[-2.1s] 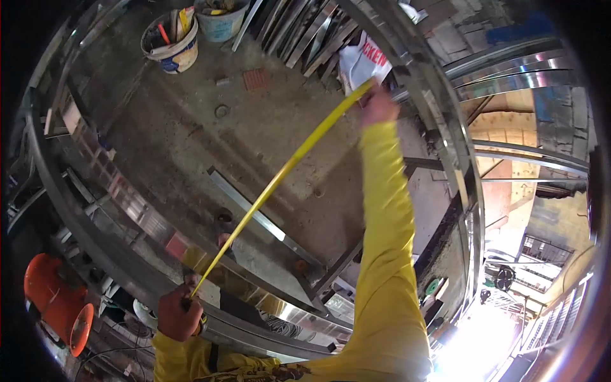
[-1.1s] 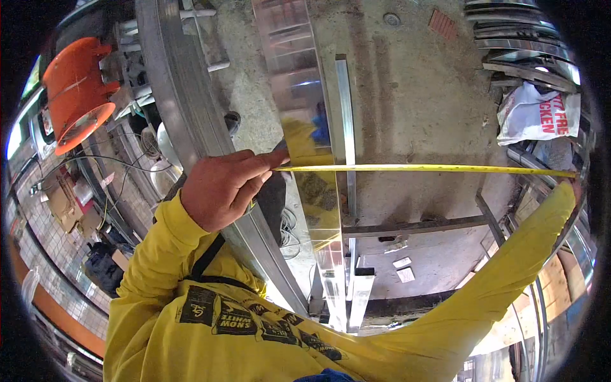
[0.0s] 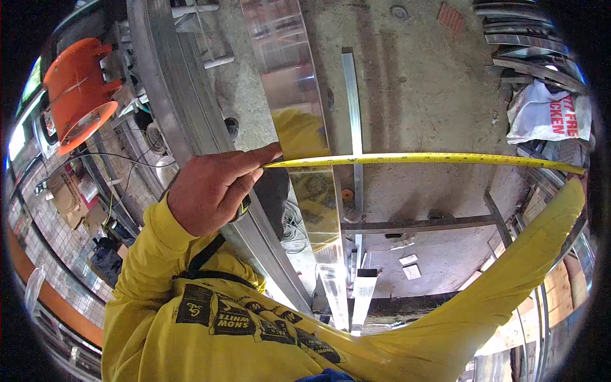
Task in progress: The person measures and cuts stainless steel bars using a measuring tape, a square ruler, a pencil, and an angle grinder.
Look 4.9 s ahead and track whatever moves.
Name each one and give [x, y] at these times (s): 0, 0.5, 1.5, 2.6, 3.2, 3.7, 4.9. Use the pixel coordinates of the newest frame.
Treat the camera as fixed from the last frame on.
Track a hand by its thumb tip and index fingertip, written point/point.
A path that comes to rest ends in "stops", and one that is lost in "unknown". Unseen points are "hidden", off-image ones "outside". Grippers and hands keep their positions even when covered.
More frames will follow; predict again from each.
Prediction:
yellow tape measure: [239, 201] [238, 201] [195, 265] [282, 355] [332, 358] [333, 355] [340, 360]
left hand: [253, 175]/[271, 150] [253, 173]/[277, 147] [243, 236]/[255, 166] [295, 347]/[283, 330] [331, 333]/[325, 325] [319, 353]/[316, 346] [334, 339]/[343, 340]

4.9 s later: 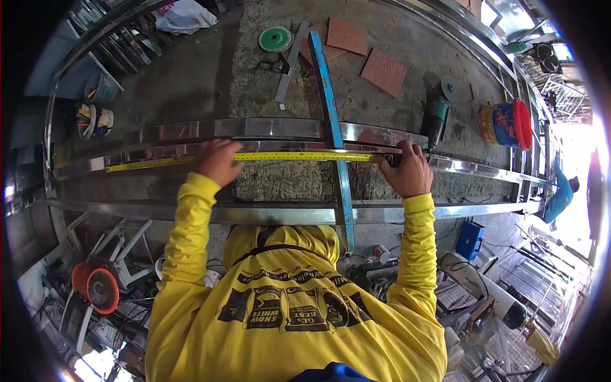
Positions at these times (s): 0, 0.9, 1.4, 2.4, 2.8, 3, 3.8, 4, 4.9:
yellow tape measure: [395, 159] [392, 161] [393, 161] [386, 161] [381, 165] [376, 166] hidden hidden [371, 164]
small metal marking blade: [282, 107] [282, 107] [282, 107] [282, 107] hidden hidden hidden hidden [270, 151]
left hand: [240, 164]/[241, 147] [246, 162]/[241, 156] [267, 157]/[251, 165] stops
right hand: [382, 158]/[400, 150] [384, 159]/[396, 155] [379, 161]/[396, 148] [384, 125]/[390, 126] [279, 102]/[293, 94] [284, 111]/[293, 101] [283, 93]/[290, 86] [294, 113]/[295, 111] [283, 149]/[285, 148]

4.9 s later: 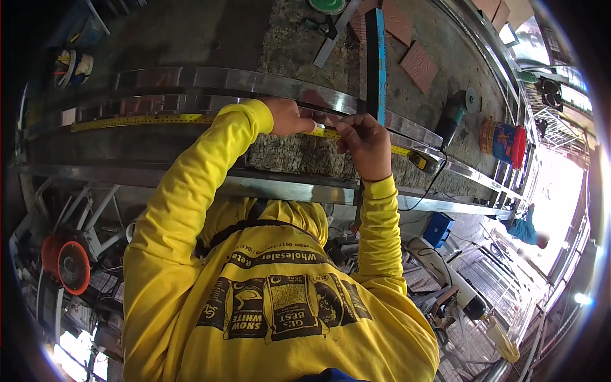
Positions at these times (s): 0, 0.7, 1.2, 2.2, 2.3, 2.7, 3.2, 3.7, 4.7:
yellow tape measure: [423, 162] [421, 161] hidden hidden hidden [390, 177] [410, 182] [360, 250] [364, 253]
left hand: [315, 126]/[283, 133] [314, 125]/[284, 131] [315, 125]/[284, 133] [315, 124]/[287, 130] [317, 128]/[287, 134] [316, 128]/[284, 135] [310, 131]/[303, 118] [186, 185]/[190, 176] [58, 62]/[91, 25]
right hand: [341, 126]/[340, 125] [333, 129]/[337, 127] [333, 128]/[337, 127] [360, 124]/[363, 119] [389, 134]/[394, 126] [386, 174]/[391, 165] [405, 183]/[405, 173] [351, 240]/[346, 241] [347, 249]/[345, 250]

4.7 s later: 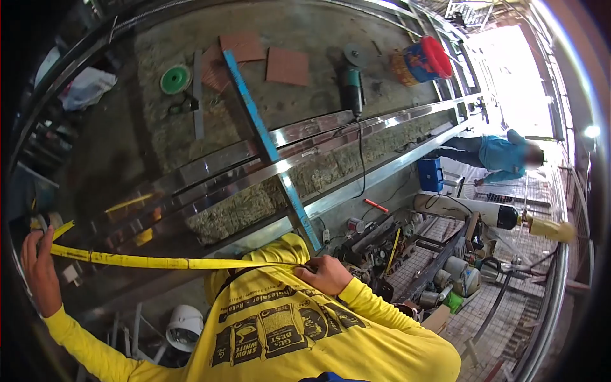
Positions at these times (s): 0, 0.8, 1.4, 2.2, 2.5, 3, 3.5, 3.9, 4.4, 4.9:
yellow tape measure: [311, 268] [289, 257] [335, 172] [316, 174] stops
steel combination square with black head: [196, 100] [196, 100] [195, 101] [202, 173] [203, 163] [205, 172] [206, 172] stops
small metal marking blade: hidden hidden hidden hidden hidden hidden [262, 203] [256, 201] [232, 197] [225, 191]
left hand: [42, 255]/[44, 228] [255, 259]/[245, 259] [185, 112]/[188, 98] [196, 192]/[205, 157] [215, 209]/[215, 169] [210, 209]/[214, 189] stops
right hand: [300, 270]/[308, 269] [279, 264]/[294, 255] [333, 171]/[343, 174] [249, 213]/[247, 213] [226, 210]/[226, 219] [254, 218]/[253, 216] [271, 205]/[263, 191] [263, 198]/[251, 191] [236, 202]/[239, 198] [226, 204]/[228, 197]

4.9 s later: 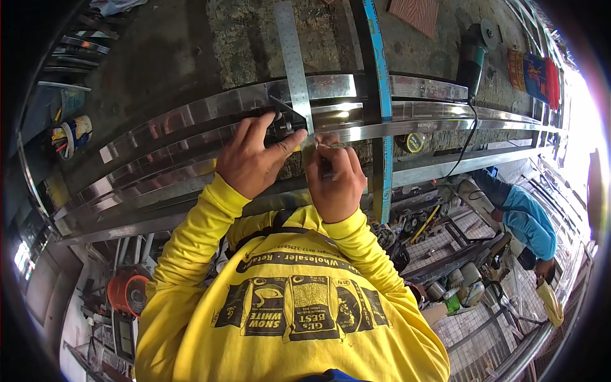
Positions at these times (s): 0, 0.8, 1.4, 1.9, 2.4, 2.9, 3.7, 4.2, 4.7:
steel combination square with black head: [298, 100] [298, 101] [297, 99] [283, 105] [284, 108] [285, 103] [292, 95] stops
left hand: [285, 152]/[303, 133] [284, 154]/[304, 134] [283, 154]/[303, 134] [263, 152]/[286, 138] [270, 150]/[286, 138] [257, 168]/[243, 112] [278, 146]/[300, 126] [276, 143]/[299, 125] [269, 140]/[300, 126]
right hand: [314, 157]/[320, 150] [313, 144]/[320, 142] [311, 143]/[319, 140] [329, 172]/[318, 125] [332, 180]/[325, 188] [310, 168]/[312, 177] [315, 165]/[317, 175] [370, 166]/[363, 146] [361, 162]/[356, 148]

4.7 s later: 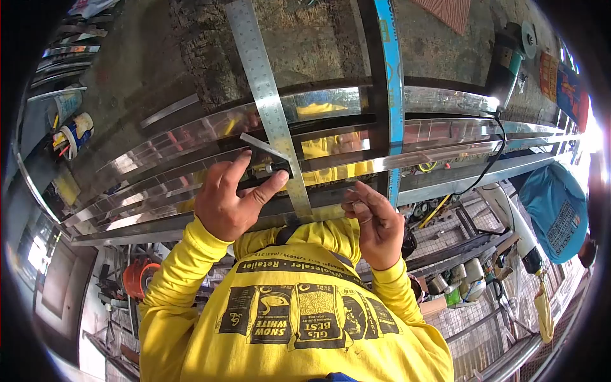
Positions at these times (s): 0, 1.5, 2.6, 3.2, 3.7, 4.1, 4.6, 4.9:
left hand: [255, 182]/[286, 174] [259, 188]/[285, 176] [258, 189]/[284, 176] [255, 187]/[283, 176] [261, 187]/[283, 175] [262, 190]/[279, 177] [263, 193]/[279, 176] [234, 191]/[215, 144]
right hand: [359, 204]/[356, 187] [307, 196]/[314, 187] [298, 187]/[304, 178] [299, 197]/[307, 186] [317, 217]/[319, 206] [311, 222]/[303, 189] [300, 213]/[311, 215] [292, 212]/[299, 214]

